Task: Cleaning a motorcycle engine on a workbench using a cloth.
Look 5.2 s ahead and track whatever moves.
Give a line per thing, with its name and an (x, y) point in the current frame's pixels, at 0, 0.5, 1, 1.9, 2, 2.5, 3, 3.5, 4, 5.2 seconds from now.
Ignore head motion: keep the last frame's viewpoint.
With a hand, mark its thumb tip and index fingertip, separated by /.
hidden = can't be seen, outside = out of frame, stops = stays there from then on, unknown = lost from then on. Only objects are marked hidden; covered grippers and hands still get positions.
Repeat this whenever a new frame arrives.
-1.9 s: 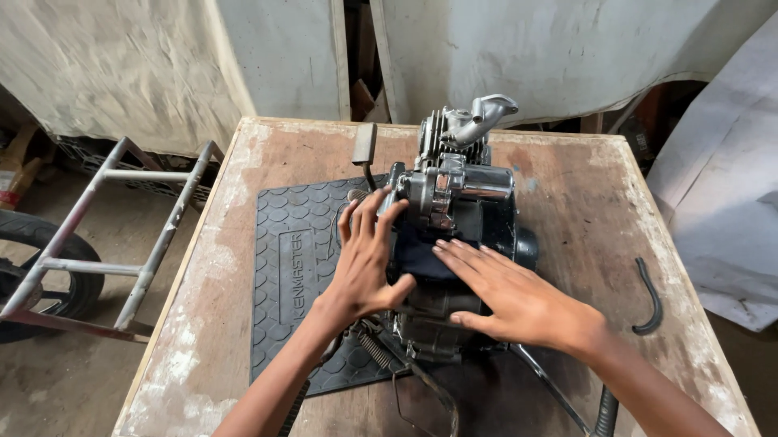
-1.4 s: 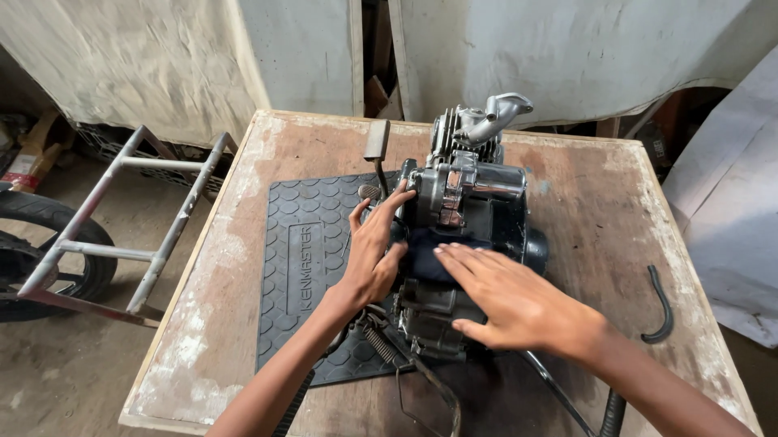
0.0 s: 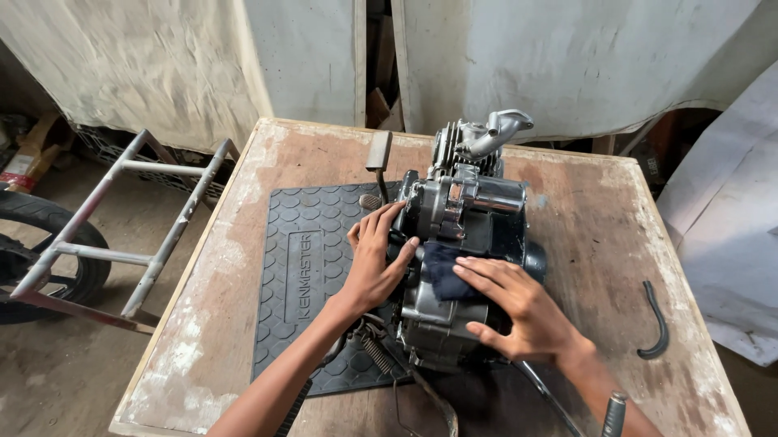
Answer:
dark blue cloth: (449, 271) (440, 272) (437, 272) (450, 271) (442, 273) (452, 254) (462, 252) (490, 255) (498, 236) (496, 235)
left hand: (415, 241)/(404, 202) (416, 241)/(407, 202) (415, 241)/(405, 202) (429, 224)/(436, 182) (426, 225)/(435, 183) (425, 224)/(435, 180) (428, 229)/(436, 179) (434, 234)/(435, 179) stops
right hand: (468, 326)/(455, 270) (467, 311)/(442, 265) (463, 320)/(439, 267) (483, 311)/(457, 267) (471, 325)/(443, 273) (468, 313)/(450, 260) (473, 304)/(462, 265) (509, 291)/(492, 264) (505, 278)/(499, 242) (481, 289)/(482, 248)

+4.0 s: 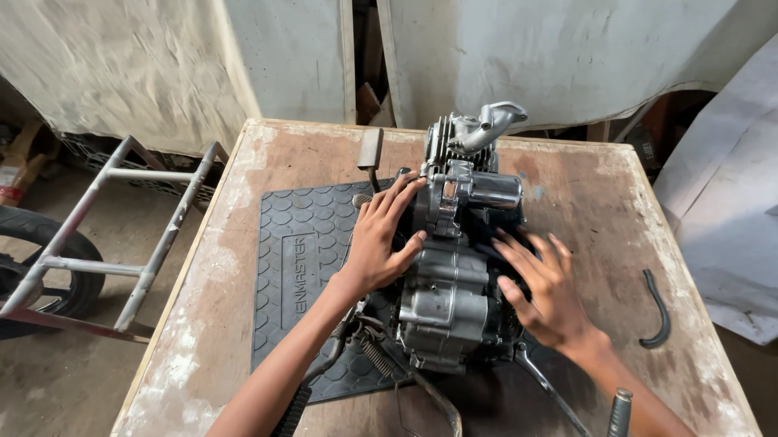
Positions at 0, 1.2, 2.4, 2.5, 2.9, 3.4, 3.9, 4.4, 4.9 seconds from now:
dark blue cloth: (492, 235) (490, 235) (442, 256) (426, 260) (461, 268) (467, 269) (435, 264) (467, 264) (419, 253)
left hand: (425, 238)/(425, 179) (426, 241)/(425, 181) (423, 235)/(424, 182) (422, 235)/(425, 181) (429, 222)/(422, 178) (434, 205)/(433, 179) (435, 203)/(434, 181) (428, 199)/(437, 181) (426, 211)/(433, 176)
right hand: (502, 279)/(494, 242) (477, 292)/(477, 248) (462, 303)/(446, 275) (444, 303)/(426, 273) (478, 311)/(462, 293) (484, 307)/(464, 293) (464, 281)/(441, 281) (500, 289)/(468, 284) (448, 282)/(426, 267)

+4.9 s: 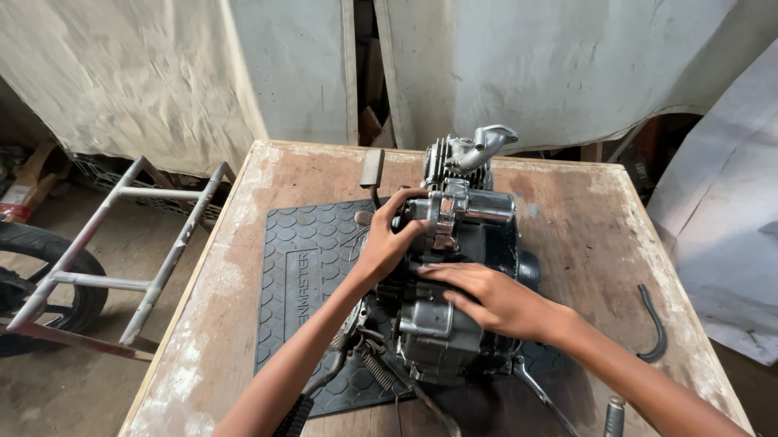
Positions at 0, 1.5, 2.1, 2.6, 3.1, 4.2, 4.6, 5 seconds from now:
dark blue cloth: (419, 266) (422, 228) (429, 226) (425, 256) (411, 254) (412, 253) (412, 252) (466, 266)
left hand: (426, 226)/(432, 193) (409, 211)/(425, 193) (422, 216)/(425, 197) (418, 212)/(426, 194) (398, 206)/(427, 195) (383, 218)/(394, 230) (406, 220)/(403, 201) (445, 260)/(409, 194)
right hand: (446, 293)/(426, 279) (426, 218)/(423, 190) (433, 217)/(426, 185) (443, 249)/(424, 194) (427, 292)/(421, 255) (406, 287)/(403, 257) (419, 295)/(409, 267) (459, 322)/(449, 297)

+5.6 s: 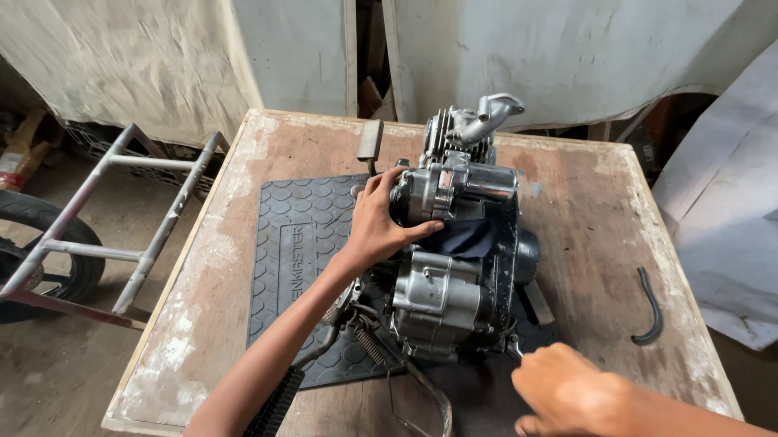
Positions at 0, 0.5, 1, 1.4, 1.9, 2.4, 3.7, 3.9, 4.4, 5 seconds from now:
dark blue cloth: (463, 239) (463, 239) (463, 239) (463, 239) (463, 239) (463, 239) (463, 239) (463, 239) (418, 232) (420, 236)
chrome kick-start lever with rubber grip: (520, 352) (525, 358) (537, 372) (576, 421) (556, 410) (585, 434) (575, 413) (551, 413) stops
left hand: (438, 228)/(404, 167) (436, 226)/(406, 166) (438, 227)/(403, 164) (439, 228)/(405, 168) (438, 220)/(403, 165) (440, 222)/(405, 166) (443, 224)/(404, 170) (437, 215)/(404, 167) (405, 191)/(405, 167) (398, 193)/(404, 169)
right hand: (527, 425)/(558, 392) (551, 393)/(556, 386) (581, 417)/(593, 409) outside outside/(577, 414) outside/(601, 419) outside/(609, 427) (521, 317)/(511, 270) (428, 249)/(443, 234) (443, 242)/(442, 231)

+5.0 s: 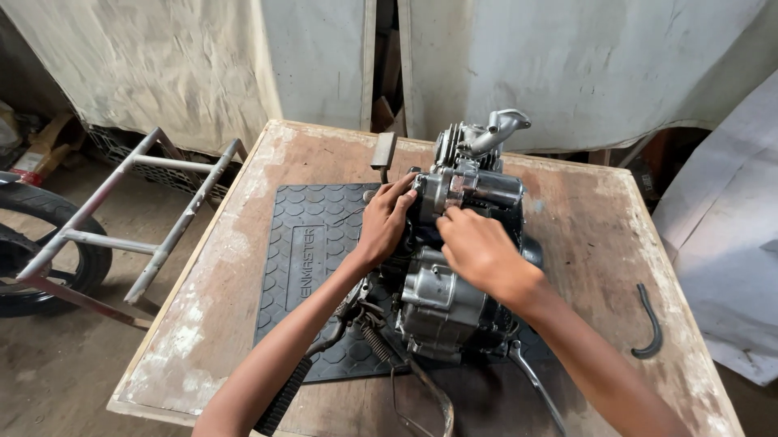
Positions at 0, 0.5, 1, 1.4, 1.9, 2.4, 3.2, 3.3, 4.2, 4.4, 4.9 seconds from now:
dark blue cloth: (429, 235) (431, 238) (455, 247) (438, 244) (433, 240) (451, 248) (464, 246) (466, 244) (470, 252) (462, 247) (447, 242)
left hand: (412, 193)/(418, 173) (412, 194)/(416, 173) (415, 197)/(418, 172) (419, 199)/(420, 182) (425, 190)/(433, 164) (422, 199)/(427, 167) stops
right hand: (451, 240)/(450, 231) (448, 246)/(456, 239) (461, 262)/(456, 257) (461, 285)/(431, 244) (442, 294)/(426, 251) (466, 288)/(440, 253) (475, 263)/(449, 246) (482, 258)/(462, 242) (497, 282)/(485, 243) (508, 274)/(478, 248) (474, 246)/(465, 247)

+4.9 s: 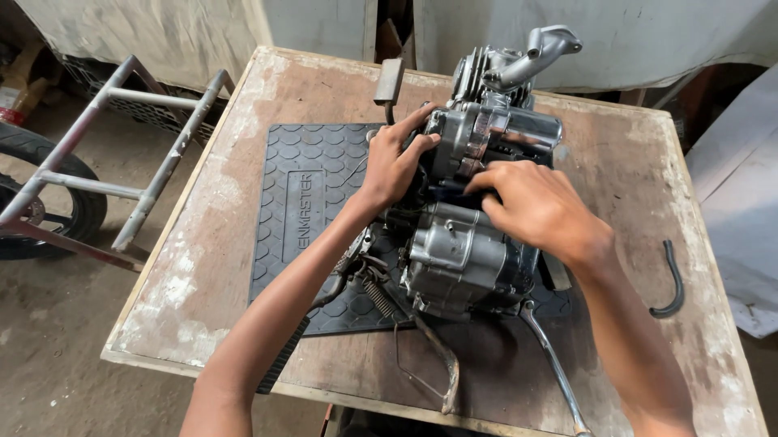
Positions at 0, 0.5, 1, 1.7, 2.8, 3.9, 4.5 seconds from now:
dark blue cloth: (459, 194) (442, 198) (435, 191) (470, 200) (460, 197) (453, 190) (457, 189)
left hand: (433, 141)/(437, 107) (432, 139)/(435, 105) (435, 140)/(436, 106) (436, 140)/(436, 105) (439, 106)/(440, 119) (444, 95)/(447, 108) (445, 94)/(440, 116)
right hand: (491, 199)/(480, 199) (442, 221)/(453, 205) (460, 229)/(455, 204) (497, 232)/(488, 200) (483, 244)/(461, 188) (464, 240)/(431, 193) (458, 264)/(427, 199)

